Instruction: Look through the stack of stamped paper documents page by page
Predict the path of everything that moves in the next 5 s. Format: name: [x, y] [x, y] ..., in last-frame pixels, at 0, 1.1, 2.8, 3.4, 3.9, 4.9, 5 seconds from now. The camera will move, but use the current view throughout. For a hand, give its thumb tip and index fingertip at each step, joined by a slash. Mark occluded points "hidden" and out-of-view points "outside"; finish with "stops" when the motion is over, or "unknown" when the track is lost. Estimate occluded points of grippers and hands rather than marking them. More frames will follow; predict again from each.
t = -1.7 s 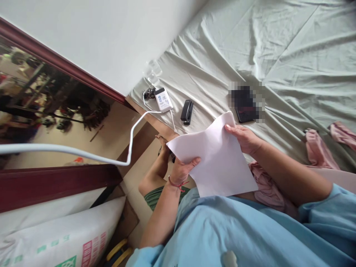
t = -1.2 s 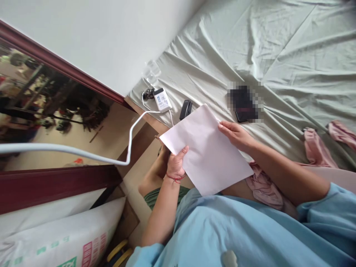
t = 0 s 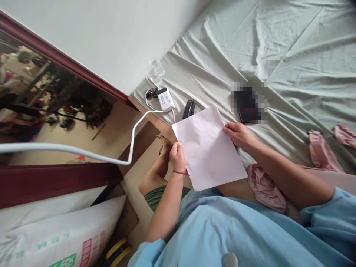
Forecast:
stack of white paper documents: [210, 148] [209, 149] [214, 155] [217, 156] stops
left hand: [180, 143]/[183, 147] [181, 142]/[182, 148] [176, 139]/[180, 139] [181, 135]/[181, 141] [180, 134]/[179, 131] [185, 133]/[184, 134] [184, 132]/[185, 133]
right hand: [221, 129]/[224, 135] [221, 130]/[226, 135] [219, 132]/[221, 135] [225, 128]/[233, 133] stops

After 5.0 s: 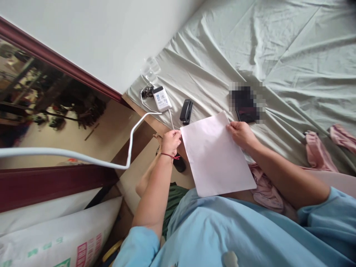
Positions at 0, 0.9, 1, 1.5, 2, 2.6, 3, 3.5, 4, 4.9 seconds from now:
stack of white paper documents: [216, 156] [211, 150] [210, 149] [211, 150] [211, 150] [214, 153] [207, 149] [207, 141] [206, 140] [204, 138]
right hand: [225, 126]/[230, 133] [224, 125]/[228, 132] [224, 125]/[229, 132] [225, 126]/[229, 133] [226, 127]/[230, 133] [223, 127]/[231, 133] [221, 125]/[223, 131] [226, 119]/[228, 124] [226, 122]/[227, 125] [224, 125]/[226, 126]

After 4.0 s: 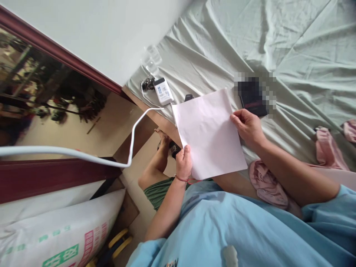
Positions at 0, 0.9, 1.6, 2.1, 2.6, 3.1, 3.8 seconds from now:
left hand: [187, 145]/[188, 158] [187, 141]/[186, 154] [187, 141]/[188, 154] [187, 142]/[187, 153] [186, 144]/[188, 145] [187, 145]/[189, 146] [191, 146]/[193, 148]

